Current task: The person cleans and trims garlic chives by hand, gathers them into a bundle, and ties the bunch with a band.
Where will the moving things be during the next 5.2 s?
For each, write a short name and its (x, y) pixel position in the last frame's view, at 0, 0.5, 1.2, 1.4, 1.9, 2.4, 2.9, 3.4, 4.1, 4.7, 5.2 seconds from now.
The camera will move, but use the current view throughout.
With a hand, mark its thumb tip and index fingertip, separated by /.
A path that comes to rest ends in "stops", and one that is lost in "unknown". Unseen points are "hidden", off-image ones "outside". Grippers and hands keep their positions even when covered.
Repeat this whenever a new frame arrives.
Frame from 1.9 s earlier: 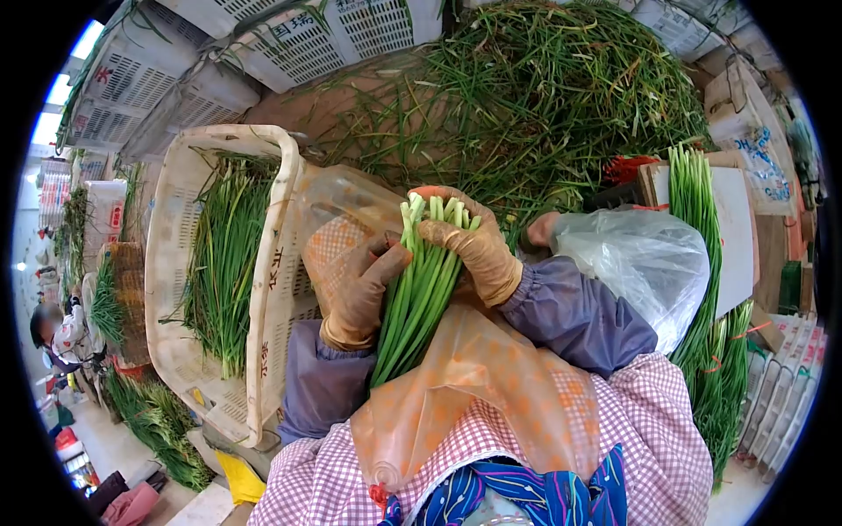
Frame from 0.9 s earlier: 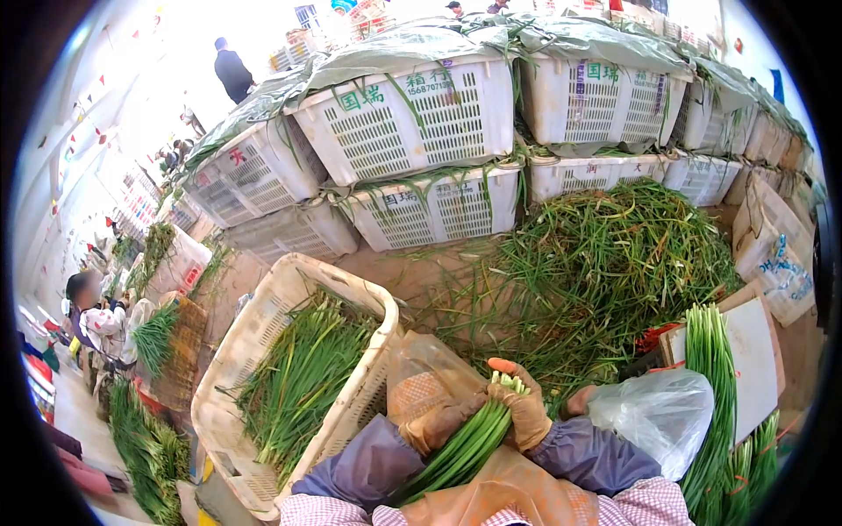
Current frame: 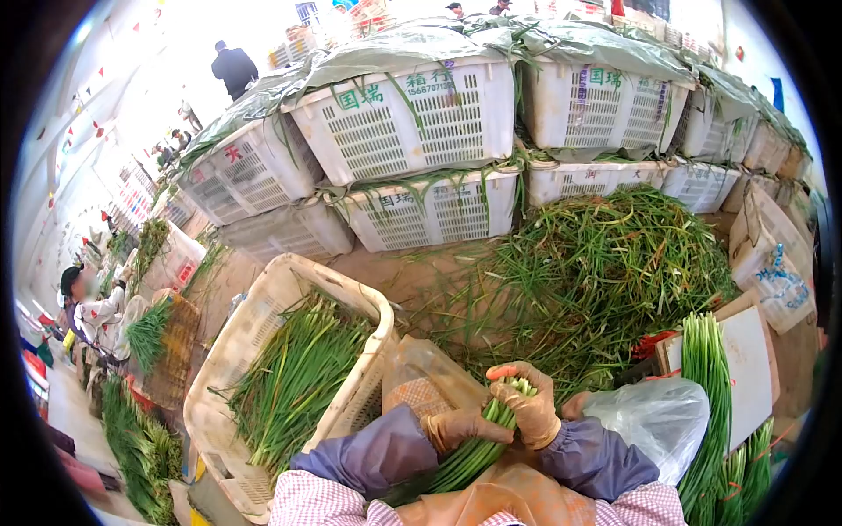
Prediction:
small handful of garlic chives: (476, 444) (483, 441) (567, 344) (586, 349) (720, 392) (689, 359) (683, 358) (690, 353) (735, 369) hidden hidden
left hand: (509, 436)/(518, 435) (519, 434)/(529, 426) (591, 289)/(588, 282) (613, 291)/(601, 286) (666, 252)/(656, 246) (714, 311)/(704, 297) (693, 309)/(693, 302) (703, 312)/(701, 305) (740, 332)/(720, 338) (693, 338)/(685, 340) (729, 357)/(730, 352)
right hand: (497, 387)/(494, 379) (584, 314)/(560, 304) (532, 374)/(603, 297) (559, 374)/(594, 318) (712, 404)/(710, 386) (746, 367)/(743, 362) (741, 371)/(741, 371) (732, 344)/(740, 325) (728, 391)/(745, 360) (728, 368)/(738, 362) (717, 376)/(729, 369)

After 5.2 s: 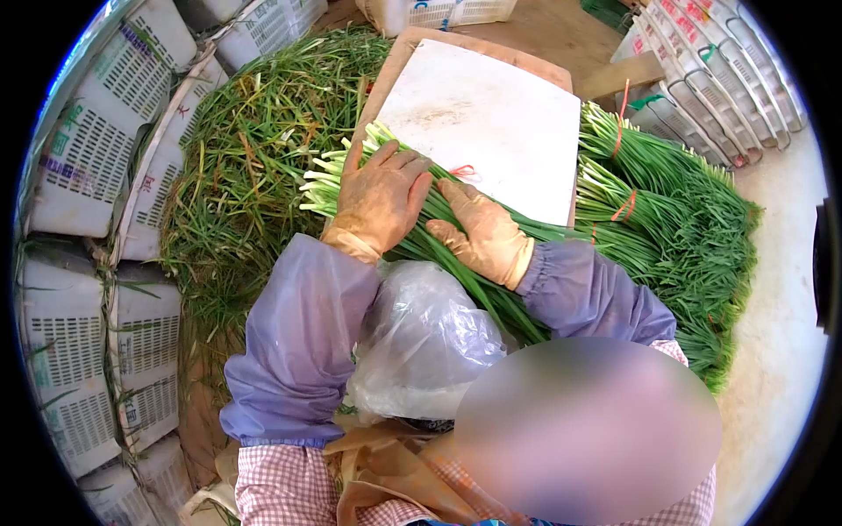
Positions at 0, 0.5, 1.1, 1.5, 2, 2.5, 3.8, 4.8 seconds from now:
large bunch of garlic chives: (434, 221) (453, 226) (447, 228) (417, 216) (417, 216) (409, 221) (426, 230) (459, 166)
red plastic tie: (462, 171) (453, 170) (434, 149) (371, 265) (348, 260) (377, 243) (412, 178) (393, 193)
left hand: (425, 177)/(425, 161) (431, 172)/(424, 174) (419, 171)/(419, 155) (312, 270)/(332, 257) (354, 271)/(358, 266) (371, 256)/(367, 254) (402, 192)/(395, 190) (390, 198)/(370, 142)
right hand: (432, 224)/(448, 180) (457, 165)/(467, 169) (432, 163)/(443, 158) (438, 150)/(442, 151) (439, 150)/(436, 147) (416, 180)/(415, 173) (414, 182)/(406, 181) (419, 249)/(422, 257)

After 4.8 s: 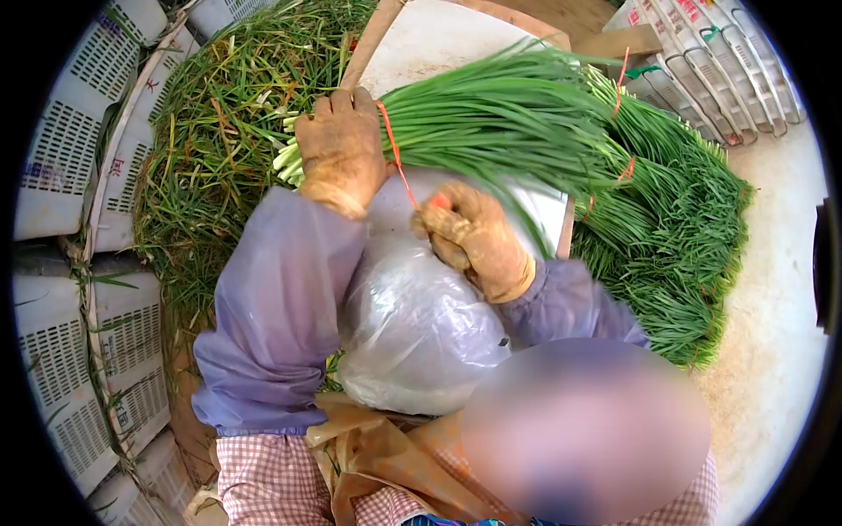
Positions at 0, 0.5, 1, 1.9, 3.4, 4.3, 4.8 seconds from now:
large bunch of garlic chives: (460, 121) (468, 125) outside (472, 140) (193, 301) (238, 510) (242, 484)
red plastic tie: (393, 147) (396, 206) (403, 195) (415, 172) (250, 317) (249, 509) (252, 482)
left hand: (382, 156)/(361, 94) (379, 176)/(373, 123) (511, 218)/outside (391, 147)/(388, 122) (281, 449)/(218, 389) (263, 524)/(218, 494) (263, 498)/(216, 468)
right hand: (424, 211)/(427, 221) (390, 221)/(383, 208) (513, 112)/(494, 65) (440, 234)/(438, 233) (192, 332)/(127, 252) outside (156, 517)/(148, 506)

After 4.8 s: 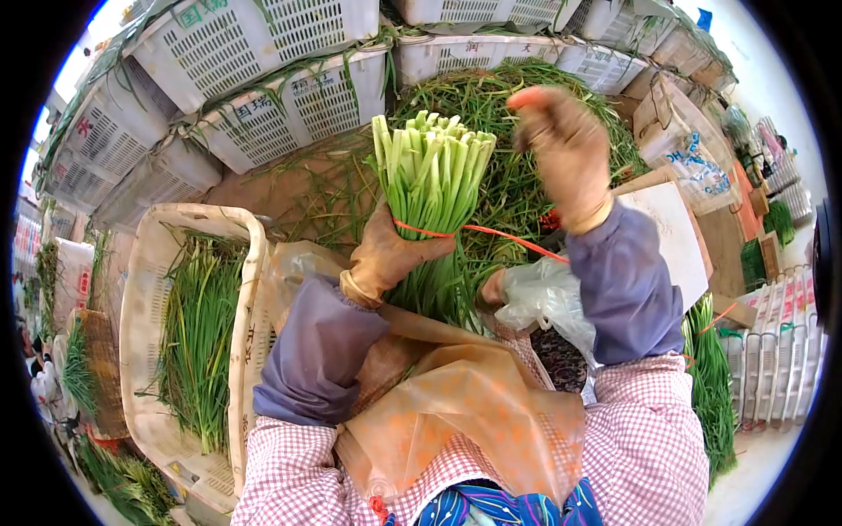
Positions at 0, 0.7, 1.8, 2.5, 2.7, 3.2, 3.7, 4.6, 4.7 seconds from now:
large bunch of garlic chives: (429, 224) (436, 223) (406, 215) (382, 208) (386, 210) (385, 209) (402, 213) (397, 225) (397, 226)
red plastic tie: (458, 230) (458, 228) (431, 192) (381, 162) (341, 153) (307, 152) (311, 156) (327, 158) (327, 161)
left hand: (452, 245)/(426, 193) (452, 237)/(420, 199) (425, 204)/(396, 178) (358, 184)/(368, 170) (323, 169)/(348, 161) (298, 173)/(306, 168) (299, 173)/(317, 175) stops
right hand: (519, 108)/(511, 102) (525, 85)/(525, 89) (747, 66)/(741, 76) (475, 211)/(466, 198) (524, 208)/(524, 203) (525, 240)/(519, 223) (493, 295)/(486, 289) (474, 218)/(473, 215) (492, 209)/(491, 200)

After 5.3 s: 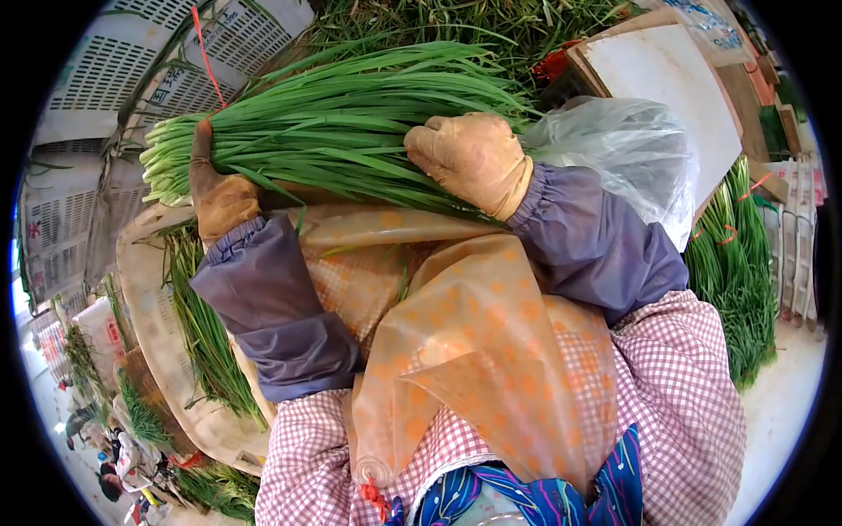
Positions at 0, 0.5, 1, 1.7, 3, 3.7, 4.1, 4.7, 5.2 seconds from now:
large bunch of garlic chives: (331, 129) (336, 129) (330, 130) (299, 139) (306, 126) (304, 122) (261, 141) (311, 249) (311, 236)
red plastic tie: (220, 99) (223, 97) (224, 98) (233, 95) (307, 82) (309, 83) (228, 90) (161, 274) (162, 295)
left hand: (201, 124)/(227, 113) (208, 120)/(231, 114) (205, 122)/(229, 113) (223, 112)/(243, 103) (289, 96)/(277, 82) (284, 102)/(272, 88) (191, 121)/(226, 101) (173, 326)/(164, 280) (179, 337)/(168, 290)
right hand: (421, 153)/(424, 146) (417, 147)/(420, 147) (381, 141)/(400, 136) (383, 78)/(375, 86) (409, 84)/(384, 85) (637, 11)/outside (343, 141)/(263, 52) (368, 219)/(328, 197) (465, 264)/(453, 228)

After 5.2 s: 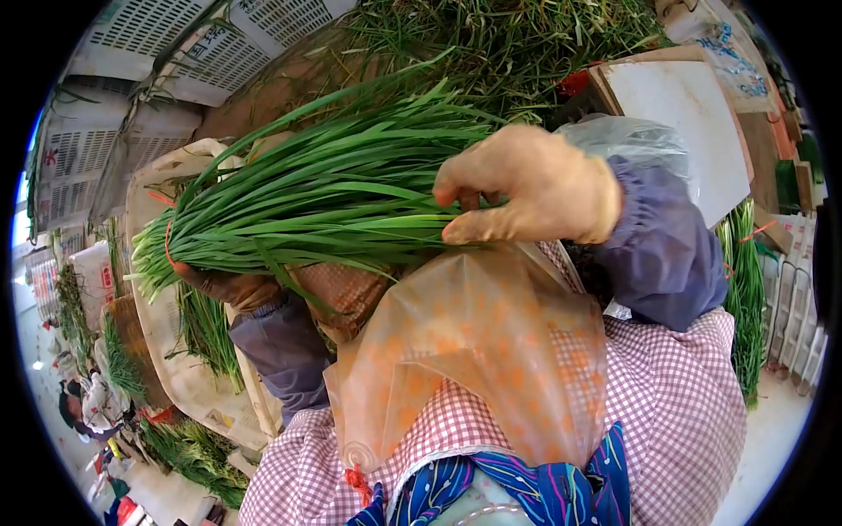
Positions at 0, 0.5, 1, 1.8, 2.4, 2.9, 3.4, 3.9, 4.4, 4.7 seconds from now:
large bunch of garlic chives: (322, 197) (295, 208) (272, 212) (342, 191) (336, 195) (316, 176) (342, 161) (320, 165) (306, 148) (307, 136)
red plastic tie: (170, 226) (162, 229) (165, 213) (180, 203) (180, 242) (209, 285) (277, 332) (294, 330) (293, 316) (269, 304)
left hand: (177, 269)/(176, 223) (173, 277)/(174, 220) (176, 279)/(178, 210) (192, 260)/(180, 229) (190, 262)/(185, 220) (288, 330)/(288, 297) (327, 154)/(295, 83) (284, 151)/(252, 99) (278, 153)/(235, 102) (260, 189)/(274, 172)
right hand: (460, 230)/(455, 199) (402, 191)/(384, 177) (320, 204)/(329, 211) (487, 207)/(480, 194) (432, 216)/(429, 185) (439, 111)/(429, 94) (458, 108)/(447, 96) (503, 60)/(504, 50) (323, 236)/(294, 220) (323, 233)/(297, 221)

